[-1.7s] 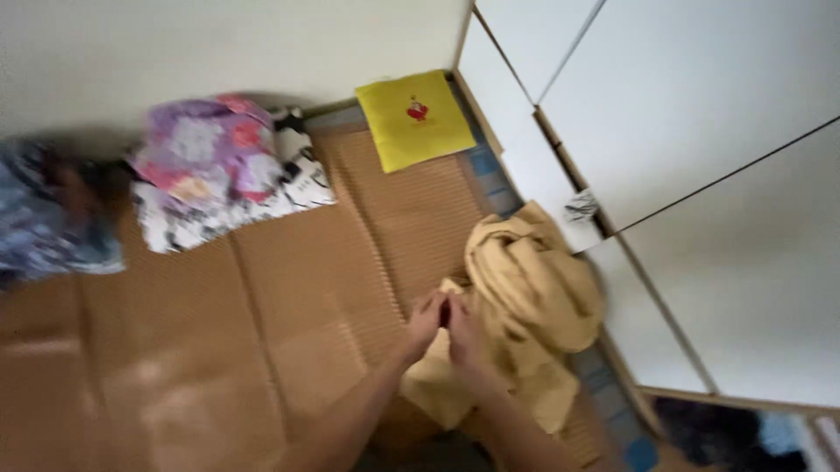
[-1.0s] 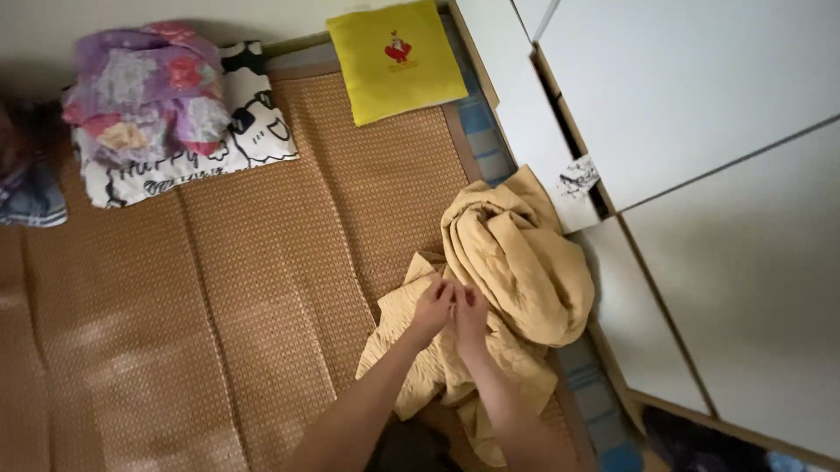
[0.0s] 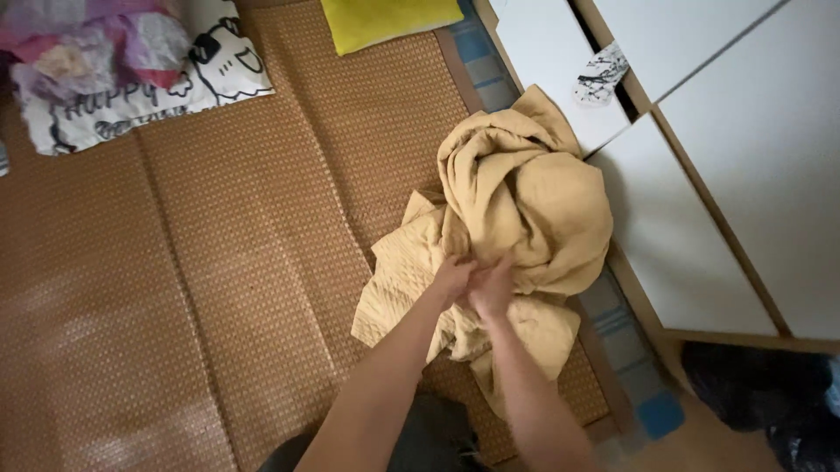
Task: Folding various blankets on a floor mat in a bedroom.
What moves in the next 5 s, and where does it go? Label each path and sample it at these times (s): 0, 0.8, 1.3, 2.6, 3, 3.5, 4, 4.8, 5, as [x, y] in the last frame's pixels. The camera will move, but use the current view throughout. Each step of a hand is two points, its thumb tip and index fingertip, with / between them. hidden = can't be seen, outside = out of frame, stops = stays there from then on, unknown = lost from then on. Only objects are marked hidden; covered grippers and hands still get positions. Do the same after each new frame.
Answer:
tan quilted blanket: [492, 236] [457, 291] [301, 285] [297, 304] [283, 281] [305, 280] [288, 355] [338, 341] [332, 331]
left hand: [477, 258]/[469, 256] [326, 364]/[326, 335] outside outside outside outside outside [298, 384]/[288, 362] [338, 376]/[311, 336]
right hand: [477, 266]/[491, 254] [343, 411]/[347, 405] [327, 442]/[373, 356] [337, 370]/[334, 332] [473, 242]/[485, 216] [461, 222]/[464, 244] outside/[205, 421] outside/[223, 419] outside/[235, 456]

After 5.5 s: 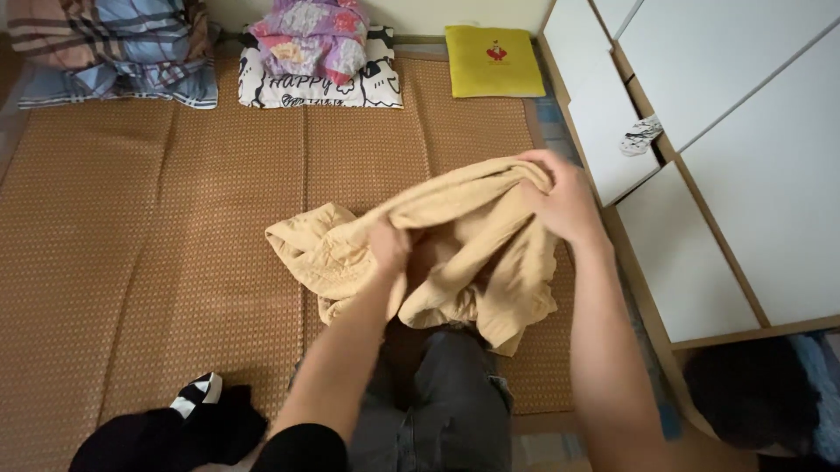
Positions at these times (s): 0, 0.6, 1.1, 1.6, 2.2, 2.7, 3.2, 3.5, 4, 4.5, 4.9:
tan quilted blanket: [433, 243] [442, 237] [447, 240] [445, 243] [438, 244] [438, 249] [439, 243] [438, 243] [437, 234] [432, 222] [427, 227]
left hand: [397, 224]/[390, 210] [369, 143]/[386, 172] [394, 157]/[404, 174] [419, 154]/[444, 157] [426, 154]/[429, 155] [430, 194]/[429, 158] [411, 194]/[404, 133] [411, 186]/[394, 123] [389, 152]/[397, 138] [353, 101]/[361, 92] [333, 87]/[354, 77]
right hand: [519, 187]/[520, 164] [540, 178]/[540, 171] [507, 138]/[505, 169] [467, 175]/[464, 157] [460, 187]/[461, 142] [458, 194]/[455, 154] [465, 202]/[458, 148] [468, 188]/[441, 165] [502, 160]/[505, 158] [476, 176]/[485, 165] [417, 220]/[434, 178]

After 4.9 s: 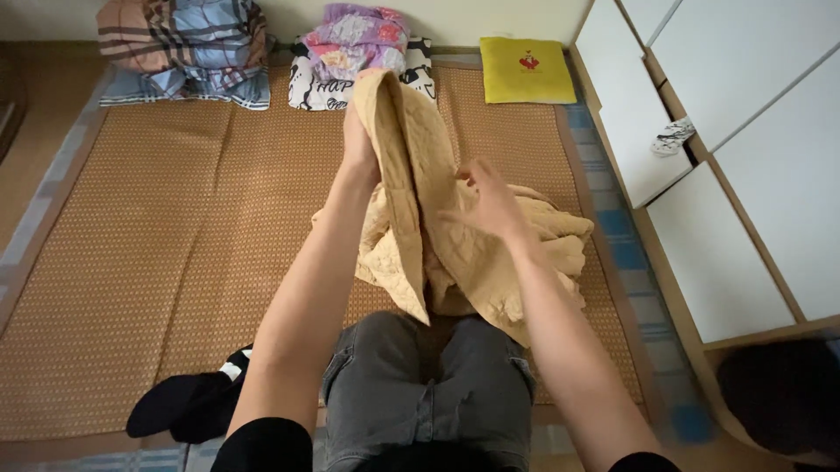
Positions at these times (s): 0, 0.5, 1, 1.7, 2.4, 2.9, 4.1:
tan quilted blanket: [446, 216] [449, 222] [445, 211] [441, 212] [429, 213] [427, 214] [435, 225]
left hand: [365, 82]/[385, 75] [364, 78]/[386, 69] [397, 107]/[401, 95] [457, 139]/[434, 70] [380, 88]/[337, 61] [377, 95]/[321, 73] [347, 91]/[289, 75]
right hand: [436, 209]/[454, 172] [419, 206]/[440, 175] [480, 95]/[475, 93] [452, 86]/[429, 90] [444, 212]/[461, 202] [442, 229]/[453, 226] [474, 227]/[473, 213]

